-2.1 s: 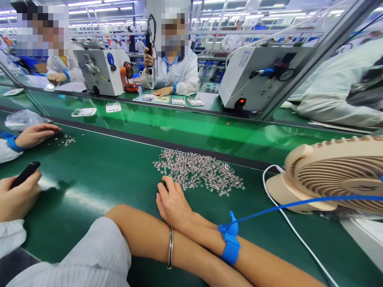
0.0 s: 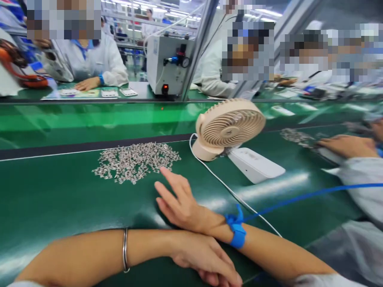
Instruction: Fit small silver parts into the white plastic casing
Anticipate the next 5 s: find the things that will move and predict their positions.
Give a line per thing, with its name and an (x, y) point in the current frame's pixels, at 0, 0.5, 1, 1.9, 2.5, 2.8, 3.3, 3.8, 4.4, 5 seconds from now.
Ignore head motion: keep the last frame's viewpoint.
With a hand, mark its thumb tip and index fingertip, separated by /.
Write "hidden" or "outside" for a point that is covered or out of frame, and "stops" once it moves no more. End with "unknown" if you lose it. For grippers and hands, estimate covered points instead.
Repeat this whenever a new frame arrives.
white plastic casing: (256, 164) (256, 169) (178, 230) (98, 254) (132, 219) (138, 217) (133, 217) (133, 217) (133, 214) (64, 200)
small silver part: hidden hidden hidden hidden hidden (154, 189) (145, 193) hidden hidden hidden
right hand: (161, 199)/(155, 188) (250, 170)/(266, 165) (204, 244)/(199, 200) (162, 177)/(160, 179) (166, 176)/(162, 179) (156, 188)/(155, 192) (150, 192)/(147, 197) (150, 192)/(147, 198) (151, 203)/(142, 199) (154, 197)/(148, 196)

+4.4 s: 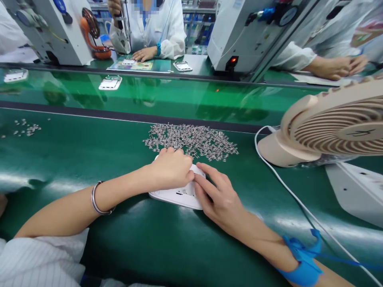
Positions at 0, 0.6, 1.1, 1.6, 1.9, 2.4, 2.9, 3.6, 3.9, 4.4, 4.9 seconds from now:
white plastic casing: (178, 188) (120, 155) (112, 146) (112, 146) (112, 146) (112, 146) (112, 146) (112, 149) (90, 154) (69, 154) (69, 154)
left hand: (191, 170)/(184, 168) (154, 158)/(151, 167) outside (174, 259)/(165, 259) outside outside outside outside outside outside outside
right hand: (199, 184)/(190, 177) (205, 180)/(198, 177) (185, 196)/(185, 203) (175, 206)/(177, 213) (171, 200)/(171, 207) (128, 186)/(133, 188) (131, 185)/(135, 187) (115, 182)/(106, 162) (106, 184)/(101, 163) (113, 182)/(110, 171) (115, 181)/(113, 175)

